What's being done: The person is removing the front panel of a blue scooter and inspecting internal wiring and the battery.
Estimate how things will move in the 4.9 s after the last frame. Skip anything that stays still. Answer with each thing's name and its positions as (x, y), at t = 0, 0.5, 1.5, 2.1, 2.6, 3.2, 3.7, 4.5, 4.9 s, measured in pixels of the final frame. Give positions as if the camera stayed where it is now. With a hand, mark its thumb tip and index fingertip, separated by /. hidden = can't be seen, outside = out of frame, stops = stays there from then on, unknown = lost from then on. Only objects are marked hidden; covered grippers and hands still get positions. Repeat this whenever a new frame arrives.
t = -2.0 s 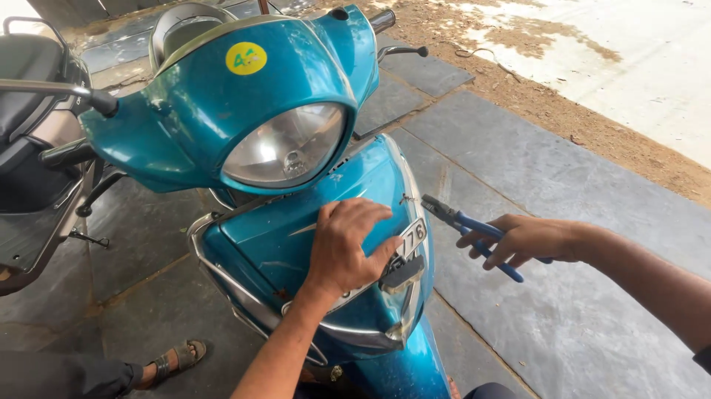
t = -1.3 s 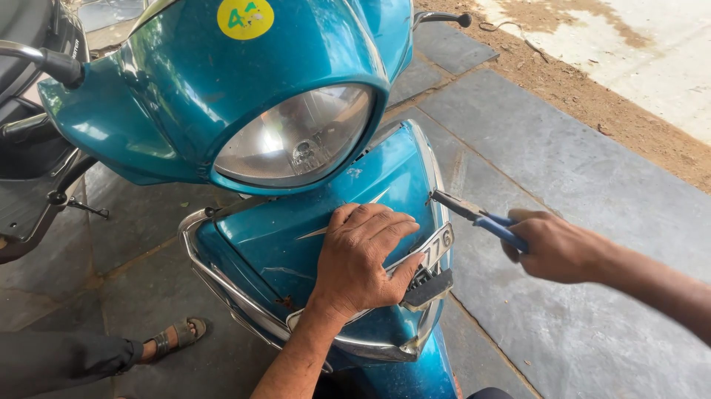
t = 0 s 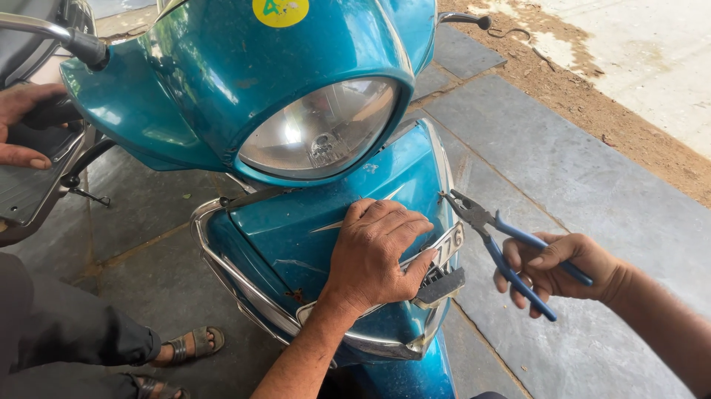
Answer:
blue-handled pliers: (495, 233) (493, 242) (509, 225) (497, 226) (496, 228) (518, 230) (497, 229) (518, 206) (483, 244)
left hand: (433, 252)/(428, 228) (433, 249)/(429, 227) (432, 246)/(429, 227) (431, 245)/(427, 225) (430, 245)/(428, 224) (429, 241)/(427, 223) (431, 242)/(428, 223) (430, 240)/(428, 224) (425, 238)/(423, 223)
right hand: (534, 261)/(518, 267) (534, 261)/(511, 269) (535, 246)/(543, 235) (501, 260)/(493, 256) (518, 261)/(518, 260) (534, 265)/(531, 245) (531, 267)/(497, 260) (544, 200)/(574, 217) (506, 279)/(484, 268)

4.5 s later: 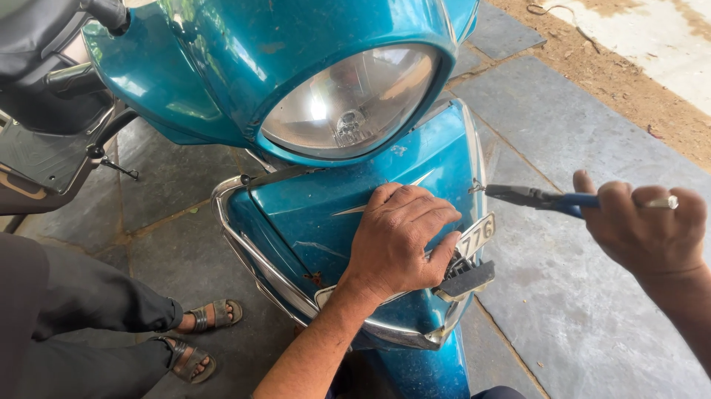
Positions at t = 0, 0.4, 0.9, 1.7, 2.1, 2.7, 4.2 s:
blue-handled pliers: (552, 201) (509, 239) (508, 228) (512, 235) (500, 237) (497, 240) (530, 285)
left hand: (455, 234)/(454, 218) (450, 232)/(449, 216) (455, 232)/(454, 218) (459, 232)/(461, 218) (460, 232)/(462, 218) (459, 232)/(461, 219) (488, 184)/(472, 190)
right hand: (583, 195)/(617, 215) (534, 278)/(509, 264) (527, 264)/(520, 265) (531, 268)/(516, 270) (507, 275)/(495, 274) (512, 266)/(499, 269) (524, 320)/(515, 305)

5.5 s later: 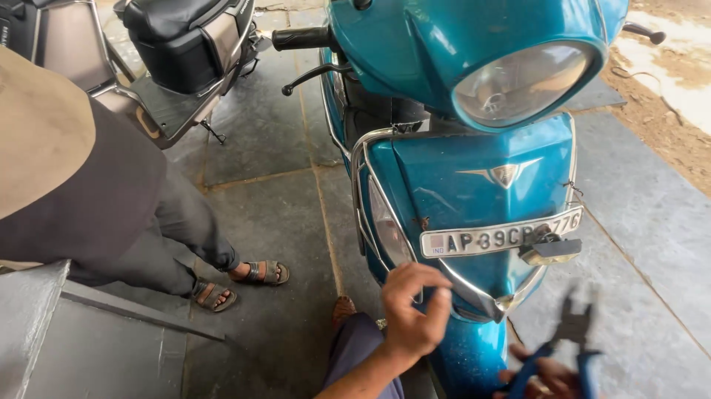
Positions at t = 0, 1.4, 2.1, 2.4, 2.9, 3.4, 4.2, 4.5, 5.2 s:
blue-handled pliers: (569, 346) (459, 338) (415, 239) (423, 231) (450, 231) (447, 233) (448, 231) (447, 229) (528, 342)
twisted tie wire: (423, 223) (409, 219) (412, 223) (414, 224) (417, 227) (415, 229) (404, 214) (405, 215) (414, 228)
left hand: (442, 284)/(445, 284) (408, 226)/(415, 228) (407, 234)/(416, 232) (406, 231)/(417, 234) (418, 232)/(423, 240) (418, 241)/(421, 241) (393, 206)/(379, 204) (395, 214)/(394, 214) (422, 253)/(425, 250)
right hand: (559, 384)/(540, 350) (474, 383)/(454, 351) (437, 274)/(429, 212) (444, 278)/(431, 212) (470, 273)/(449, 233) (473, 277)/(447, 233) (477, 274)/(450, 229) (463, 268)/(448, 225) (529, 390)/(525, 343)

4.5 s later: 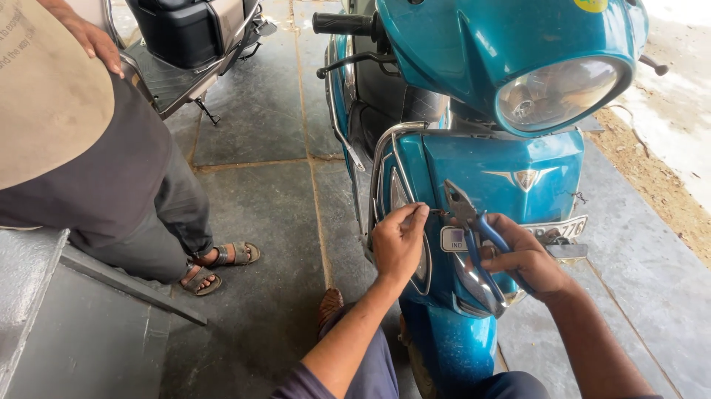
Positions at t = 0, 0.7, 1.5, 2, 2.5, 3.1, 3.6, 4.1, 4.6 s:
blue-handled pliers: (474, 228) (532, 342) (474, 373) (479, 380) (468, 365) (449, 356) (448, 353) (454, 334) (458, 261)
twisted tie wire: (435, 212) (446, 224) (440, 220) (427, 209) (440, 210) (432, 219) (437, 216) (426, 200) (431, 213)
left hand: (426, 209)/(422, 210) (451, 249)/(454, 246) (442, 232)/(451, 236) (392, 198)/(382, 211) (433, 205)/(402, 211) (402, 248)/(418, 237) (425, 228)/(432, 242) (404, 192)/(405, 195) (408, 227)/(416, 218)
right hand: (489, 266)/(474, 225) (531, 386)/(528, 343) (500, 369)/(478, 374) (485, 384)/(483, 380) (487, 369)/(469, 369) (467, 372)/(452, 353) (466, 364)/(452, 348) (455, 361)/(449, 326) (452, 284)/(452, 272)

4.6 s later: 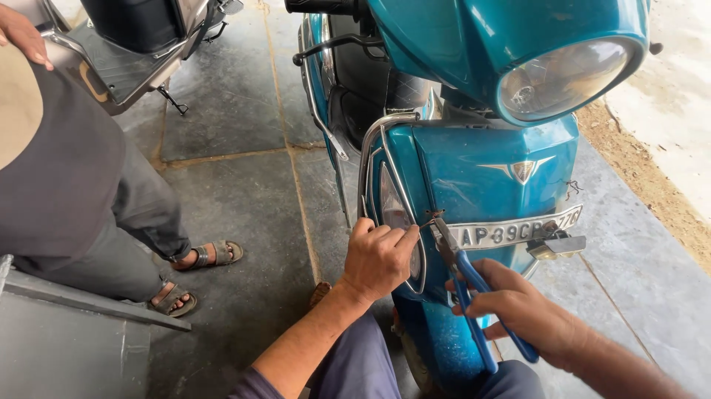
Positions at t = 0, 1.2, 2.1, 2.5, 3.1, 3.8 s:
blue-handled pliers: (462, 273) (420, 263) (401, 281) (384, 265) (373, 213) (381, 324)
twisted tie wire: (430, 219) (418, 210) (431, 225) (427, 220) (431, 217) (436, 217)
left hand: (407, 237)/(414, 227) (402, 200)/(402, 201) (410, 272)/(418, 285) (400, 274)/(375, 273) (375, 204)/(366, 214) (392, 279)/(379, 274)
right hand: (458, 299)/(454, 282) (402, 282)/(412, 275) (396, 285)/(382, 307) (363, 311)/(363, 284) (333, 335)/(331, 303) (393, 303)/(376, 310)

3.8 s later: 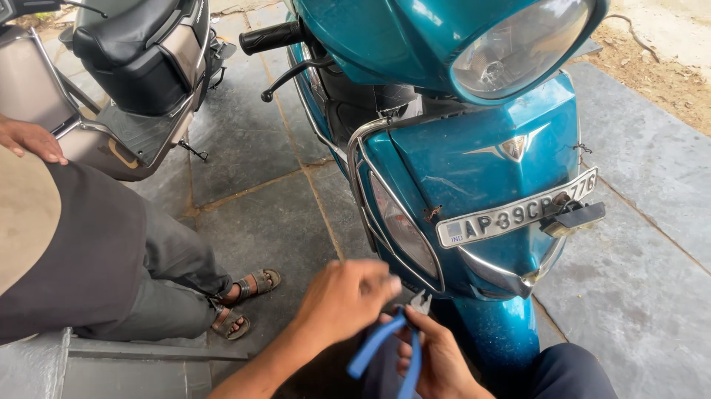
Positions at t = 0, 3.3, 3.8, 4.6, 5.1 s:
blue-handled pliers: (401, 329) hidden hidden (455, 300) (446, 282)
left hand: (398, 284)/(388, 280) (426, 225)/(429, 238) (437, 267)/(427, 266) (379, 216)/(396, 222) (389, 240)/(399, 243)

